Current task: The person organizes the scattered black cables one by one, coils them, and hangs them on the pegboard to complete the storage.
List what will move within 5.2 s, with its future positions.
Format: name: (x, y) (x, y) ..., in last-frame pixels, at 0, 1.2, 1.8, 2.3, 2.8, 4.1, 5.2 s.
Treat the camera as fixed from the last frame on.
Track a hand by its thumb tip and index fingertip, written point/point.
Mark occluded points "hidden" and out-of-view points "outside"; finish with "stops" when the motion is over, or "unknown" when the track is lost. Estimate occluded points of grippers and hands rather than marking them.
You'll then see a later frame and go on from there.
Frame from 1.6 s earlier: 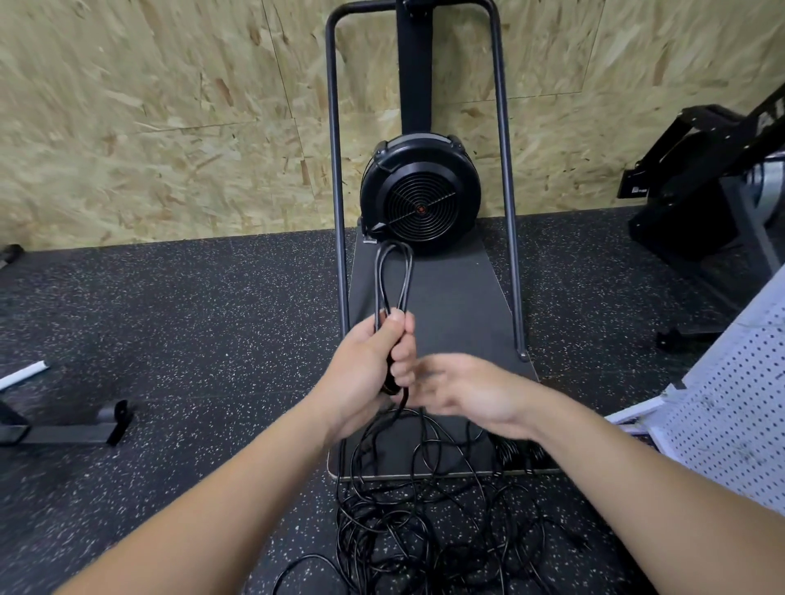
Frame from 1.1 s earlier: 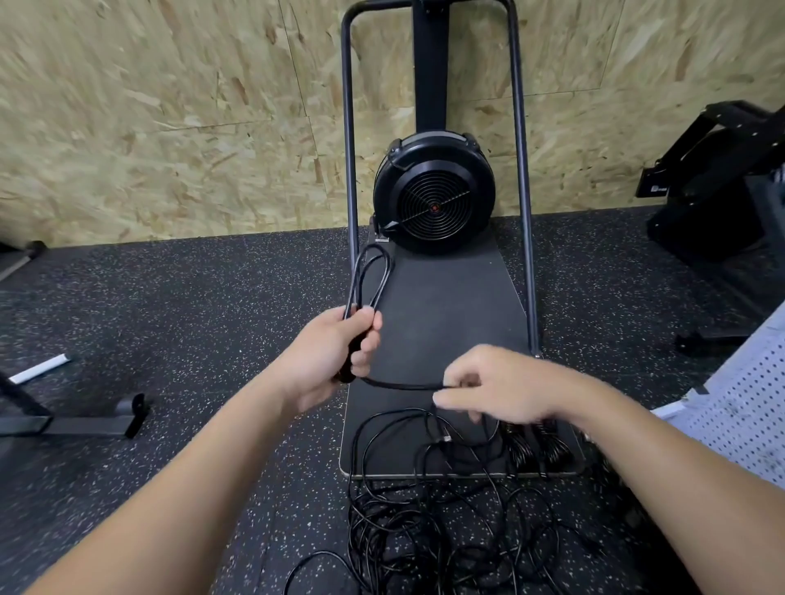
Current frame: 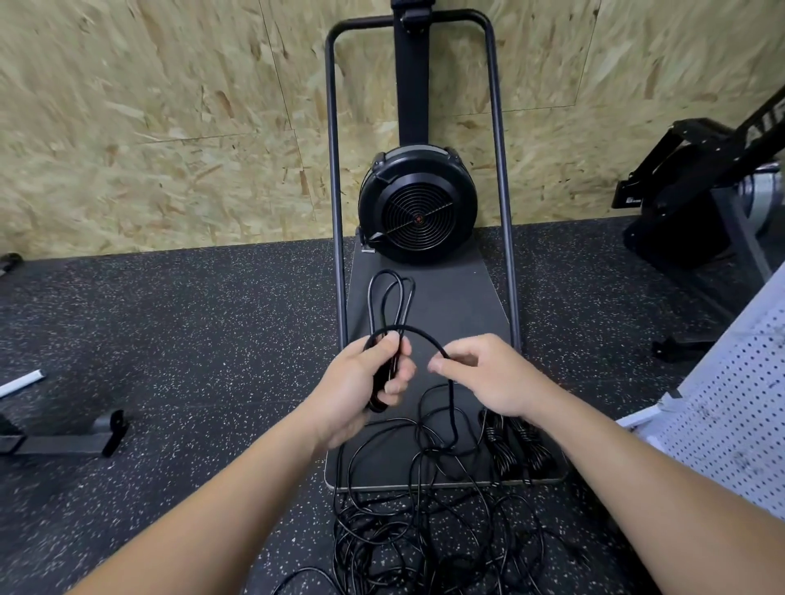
long black cable: (388, 337) (432, 358) (421, 345) (361, 320) (412, 369) (415, 356) (439, 370)
left hand: (398, 337)/(407, 350) (455, 391)/(443, 408) (424, 342)/(436, 369) (366, 317)/(375, 343) (430, 353)/(431, 395) (446, 387)/(425, 399) (466, 395)/(441, 422)
right hand: (434, 363)/(436, 375) (450, 289)/(465, 322) (458, 295)/(435, 330) (420, 404)/(431, 412) (411, 382)/(424, 378) (441, 308)/(436, 323) (447, 288)/(432, 318)

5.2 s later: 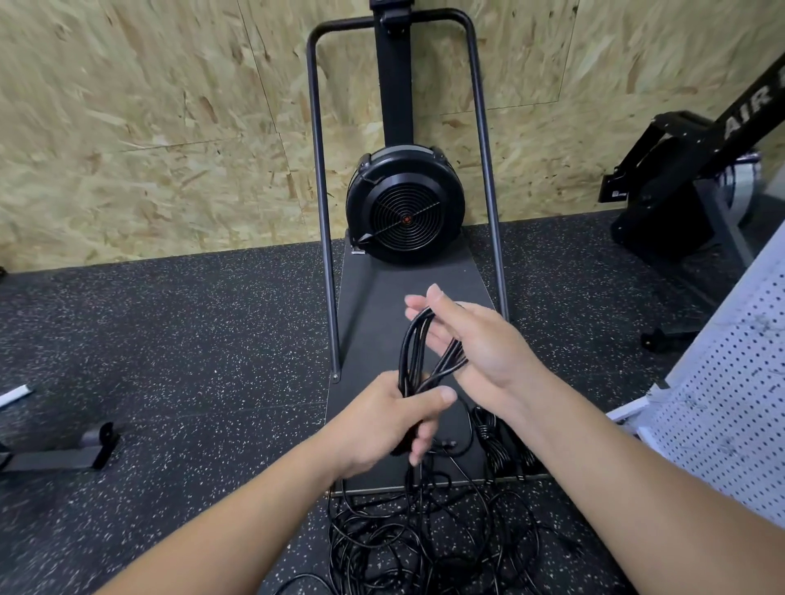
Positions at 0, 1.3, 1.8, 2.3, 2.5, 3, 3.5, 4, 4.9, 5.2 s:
long black cable: (422, 371) (374, 321) (357, 331) (394, 365) (368, 343) (392, 354) (412, 352) (412, 355) (347, 332) (400, 366)
left hand: (451, 394)/(425, 423) (386, 316)/(394, 349) (363, 329)/(361, 360) (428, 384)/(413, 393) (398, 359)/(378, 371) (420, 376)/(395, 389) (428, 377)/(430, 400) (424, 360)/(410, 401) (357, 330)/(356, 356) (441, 383)/(429, 392)
right hand: (427, 288)/(415, 318) (415, 428)/(384, 402) (373, 402)/(374, 412) (398, 365)/(411, 372) (420, 387)/(418, 371) (428, 299)/(431, 332) (444, 294)/(442, 324) (444, 291)/(447, 299) (402, 382)/(399, 382) (406, 358)/(418, 348)

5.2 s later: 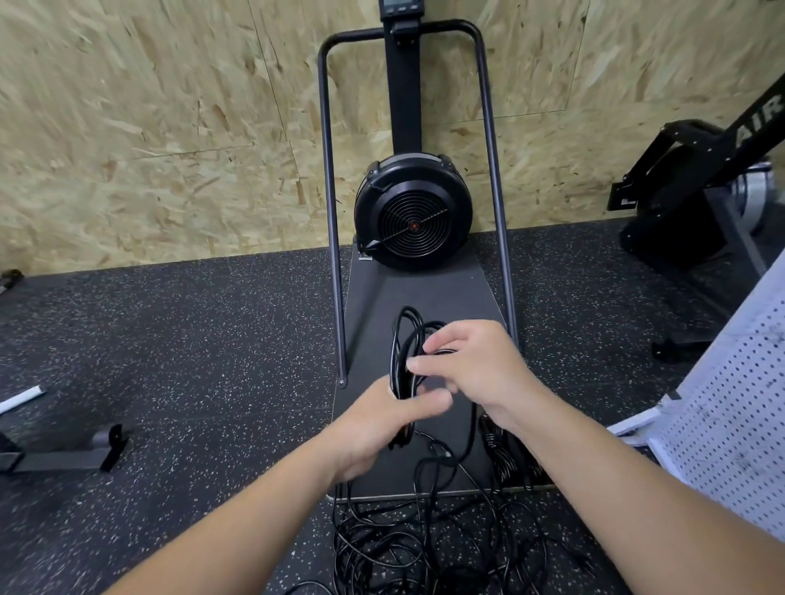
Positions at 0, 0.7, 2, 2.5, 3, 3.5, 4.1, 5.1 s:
long black cable: (407, 373) (386, 358) (423, 374) (432, 363) (440, 386) (434, 366) (346, 321) (374, 342)
left hand: (448, 391)/(437, 399) (406, 376)/(409, 384) (441, 376)/(449, 402) (438, 357)/(446, 381) (474, 442)/(475, 457) (447, 367)/(444, 411) (364, 316)/(367, 348) (400, 360)/(380, 379)
right hand: (413, 365)/(426, 355) (425, 344)/(433, 356) (448, 308)/(432, 347) (446, 291)/(420, 300) (428, 289)/(435, 322) (445, 285)/(422, 331) (409, 452)/(412, 455) (417, 378)/(422, 394)

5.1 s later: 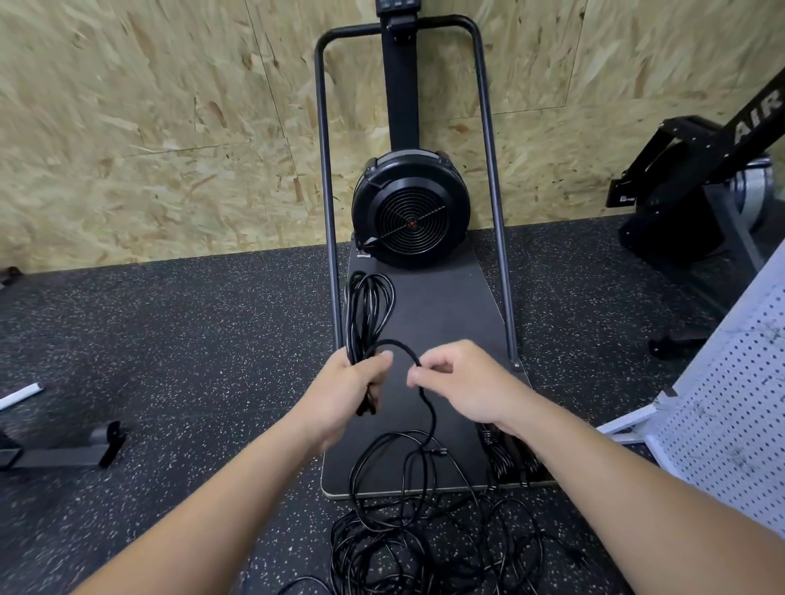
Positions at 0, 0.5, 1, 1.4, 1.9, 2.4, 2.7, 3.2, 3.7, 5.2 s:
long black cable: (367, 339) (411, 364) (406, 360) (408, 362) (409, 355) (411, 347) (416, 359) (433, 378) (432, 371) (294, 301)
left hand: (394, 357)/(373, 375) (424, 363)/(429, 409) (423, 382)/(419, 390) (434, 389)/(426, 397) (426, 376)/(419, 392) (408, 348)/(417, 344) (413, 362)/(422, 362) (472, 436)/(465, 445) (450, 389)/(462, 411) (324, 314)/(333, 330)
right hand: (410, 374)/(415, 391) (437, 310)/(424, 340) (413, 351)/(428, 353) (421, 310)/(429, 314) (403, 336)/(415, 340) (432, 331)/(423, 333) (419, 314)/(440, 344) (431, 290)/(423, 311) (434, 283)/(429, 323) (405, 381)/(414, 412)

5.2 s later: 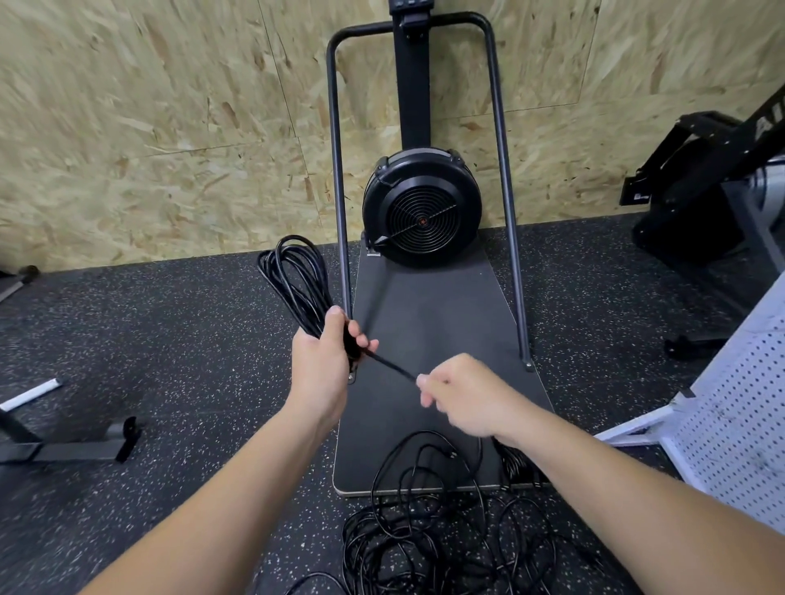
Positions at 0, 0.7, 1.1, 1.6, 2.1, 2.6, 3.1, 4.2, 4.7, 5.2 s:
long black cable: (312, 299) (416, 363) (397, 339) (423, 349) (382, 322) (328, 317) (321, 319) (353, 323) (342, 321) (415, 350)
left hand: (341, 312)/(350, 328) (430, 338)/(438, 384) (421, 359)/(415, 367) (453, 374)/(449, 395) (415, 342)/(421, 356) (373, 329)/(368, 327) (359, 323)/(357, 333) (387, 332)/(386, 338) (377, 328)/(369, 345) (449, 368)/(449, 378)
right hand: (422, 379)/(431, 410) (431, 330)/(476, 351) (444, 335)/(438, 333) (460, 291)/(458, 305) (448, 383)/(432, 353) (427, 379)/(422, 392) (424, 428)/(444, 430) (426, 370)/(437, 369) (443, 314)/(437, 325) (444, 315)/(444, 331)

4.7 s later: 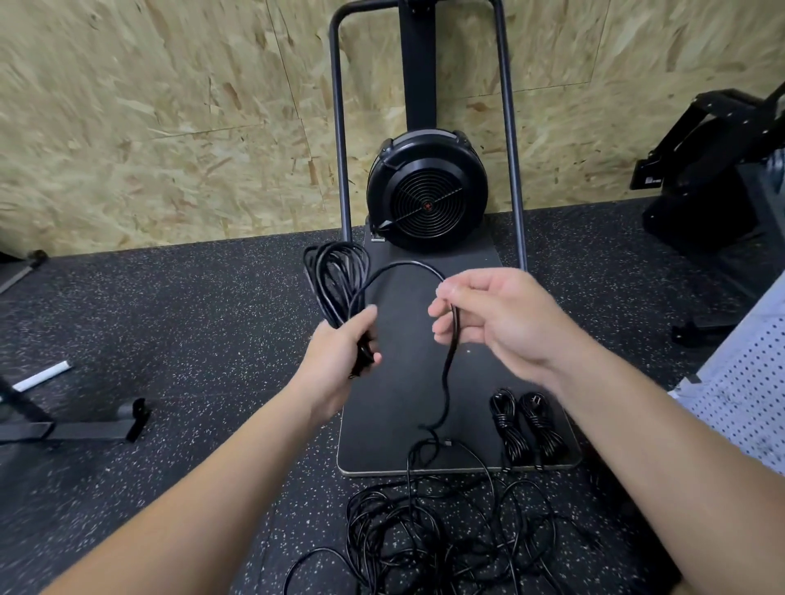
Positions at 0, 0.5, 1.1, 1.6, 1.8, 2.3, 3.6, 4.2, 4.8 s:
long black cable: (343, 302) (417, 331) (371, 295) (311, 284) (368, 312) (363, 297) (431, 346) (446, 339) (448, 347)
left hand: (379, 310)/(371, 326) (451, 349)/(451, 359) (410, 309)/(409, 325) (348, 298)/(346, 316) (395, 309)/(390, 339) (394, 307)/(388, 318) (462, 376)/(471, 371) (465, 372)/(458, 371) (483, 391)/(485, 406)
right hand: (446, 294)/(440, 306) (447, 296)/(447, 311) (444, 393)/(418, 358) (427, 337)/(440, 343) (418, 319)/(430, 338) (420, 361)/(431, 348) (450, 279)/(447, 264) (454, 326)/(468, 332) (450, 265)/(486, 311)

